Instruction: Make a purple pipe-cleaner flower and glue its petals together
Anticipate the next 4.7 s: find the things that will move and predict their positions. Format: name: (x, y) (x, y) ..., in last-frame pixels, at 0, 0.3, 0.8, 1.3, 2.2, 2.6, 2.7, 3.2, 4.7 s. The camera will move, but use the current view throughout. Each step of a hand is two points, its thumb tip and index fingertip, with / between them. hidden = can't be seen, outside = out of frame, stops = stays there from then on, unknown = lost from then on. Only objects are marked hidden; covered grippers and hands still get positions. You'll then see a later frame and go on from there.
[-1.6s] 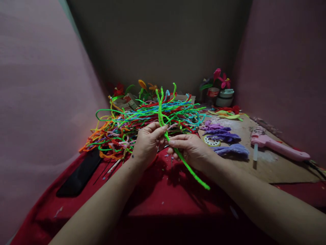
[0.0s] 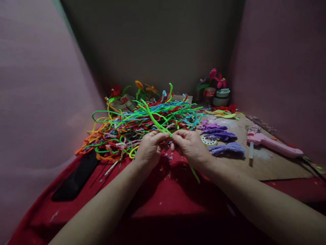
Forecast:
green pipe-cleaner pair (leaf): (171, 135) (172, 133) (172, 135) (170, 139) (169, 154) (163, 188) (163, 195) (168, 204) (159, 152)
left hand: (169, 134)/(168, 138) (170, 132)/(171, 130) (169, 136)/(173, 135) (169, 140)/(172, 140) (170, 159)/(172, 163) (163, 183)/(152, 192) (161, 187)/(153, 200) (165, 207)/(167, 216) (161, 148)/(149, 162)
right hand: (171, 136)/(172, 145) (174, 135)/(174, 141) (173, 137)/(176, 144) (171, 139)/(176, 149) (176, 158)/(180, 171) (175, 203)/(172, 199) (175, 209)/(173, 207) (172, 204)/(178, 219) (179, 174)/(188, 191)

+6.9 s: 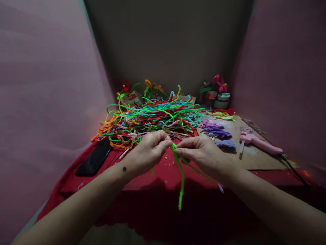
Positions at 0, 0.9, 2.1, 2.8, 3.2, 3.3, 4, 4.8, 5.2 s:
green pipe-cleaner pair (leaf): (178, 158) (188, 157) (185, 153) (178, 142) (181, 146) (181, 148) (181, 144) (182, 148) (180, 143)
left hand: (172, 141)/(169, 149) (180, 138)/(177, 144) (180, 130)/(177, 136) (175, 129)/(174, 137) (177, 126)/(178, 132) (178, 126)/(179, 132) (177, 127)/(177, 133) (179, 130)/(179, 136) (179, 128)/(173, 138)
right hand: (176, 150)/(174, 158) (180, 143)/(180, 149) (182, 155)/(179, 159) (179, 147)/(176, 155) (184, 152)/(174, 153) (184, 153)/(174, 154) (183, 148)/(179, 151) (182, 147)/(179, 158) (177, 145)/(177, 151)

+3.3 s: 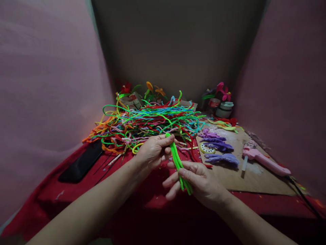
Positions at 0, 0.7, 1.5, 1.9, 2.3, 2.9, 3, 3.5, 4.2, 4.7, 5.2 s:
green pipe-cleaner pair (leaf): (177, 161) (178, 155) (179, 160) (177, 154) (177, 150) (173, 149) (173, 148) (166, 132) (167, 136) (174, 149) (173, 139)
left hand: (176, 135)/(176, 141) (175, 136)/(174, 142) (177, 139)/(177, 145) (177, 137)/(170, 147) (175, 134)/(172, 143) (173, 131)/(169, 136) (171, 130)/(168, 135) (173, 134)/(173, 139) (162, 127)/(160, 128) (172, 149)/(174, 151) (168, 142)/(171, 144)
right hand: (180, 168)/(169, 167) (180, 160)/(176, 163) (178, 160)/(175, 172) (174, 157)/(173, 163) (177, 152)/(174, 159) (171, 153)/(170, 161) (171, 151)/(169, 160) (168, 138)/(167, 149) (173, 143)/(171, 148) (173, 150)/(175, 155) (178, 136)/(180, 144)

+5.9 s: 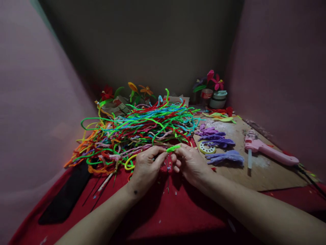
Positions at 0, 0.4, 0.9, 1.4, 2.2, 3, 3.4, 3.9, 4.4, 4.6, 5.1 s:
green pipe-cleaner pair (leaf): (172, 148) (172, 148) (173, 149) (169, 147) (167, 147) (166, 163) (160, 137) (160, 144) (162, 152) (169, 150) (203, 127)
left hand: (166, 153)/(169, 156) (166, 153)/(169, 155) (167, 155)/(171, 155) (166, 151)/(169, 155) (164, 152)/(166, 154) (165, 164)/(166, 170) (161, 153)/(162, 151) (168, 155)/(170, 156) (165, 149)/(164, 148) (154, 136)/(154, 135) (145, 130)/(147, 130)
right hand: (174, 152)/(176, 153) (175, 151)/(176, 150) (174, 152)/(174, 153) (174, 152)/(170, 155) (169, 154)/(169, 156) (173, 168)/(171, 173) (170, 151)/(170, 158) (167, 161)/(169, 167) (165, 168)/(170, 174) (175, 164)/(182, 170) (207, 131)/(210, 136)

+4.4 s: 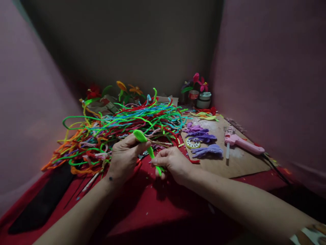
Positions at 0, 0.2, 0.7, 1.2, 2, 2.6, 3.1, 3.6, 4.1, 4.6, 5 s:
green pipe-cleaner pair (leaf): (149, 148) (155, 145) (189, 125) stops
lime green pipe cleaner: hidden hidden hidden (140, 130) (148, 125) (161, 125) (156, 115) (170, 109) (189, 98) (181, 119) (176, 134)
lime green pipe cleaner: hidden hidden hidden hidden hidden hidden (157, 95) (175, 93) (200, 75) (173, 103) (155, 123)
left hand: (151, 145)/(150, 144) (140, 131)/(140, 131) (133, 128)/(134, 128) (137, 122)/(139, 122) (142, 126)/(145, 128) (133, 127)/(138, 128) (147, 112)/(145, 99) (145, 115)/(148, 109) (146, 115)/(144, 111) (147, 110)/(145, 101) (144, 114)/(151, 110)
right hand: (151, 163)/(156, 168) (161, 158)/(167, 164) (191, 128)/(194, 133) (146, 125)/(143, 120) (142, 122)/(140, 123) (196, 100)/(194, 106) (150, 97)/(153, 96) (169, 85)/(166, 94) (240, 46)/(231, 60) unknown

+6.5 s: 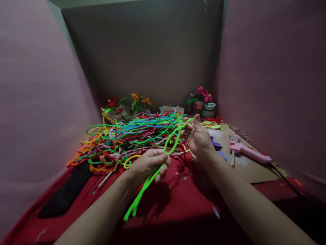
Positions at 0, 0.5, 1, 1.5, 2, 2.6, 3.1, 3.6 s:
lime green pipe cleaner: (170, 154) (161, 152) (168, 150) (166, 150) (168, 149) (167, 151) (164, 153) (163, 150)
lime green pipe cleaner: (165, 150) (161, 146) (176, 162) (175, 159) (167, 155) (156, 148) (159, 151) (161, 151)
left hand: (170, 155)/(170, 164) (165, 151)/(169, 155) (166, 154)/(172, 152) (172, 208)/(183, 202) unknown
right hand: (192, 116)/(185, 123) (165, 145)/(165, 147) (167, 144)/(171, 145) (169, 144)/(174, 147) (166, 145)/(169, 147) (167, 147)/(166, 146) (164, 152)/(164, 151) (163, 151)/(163, 150)

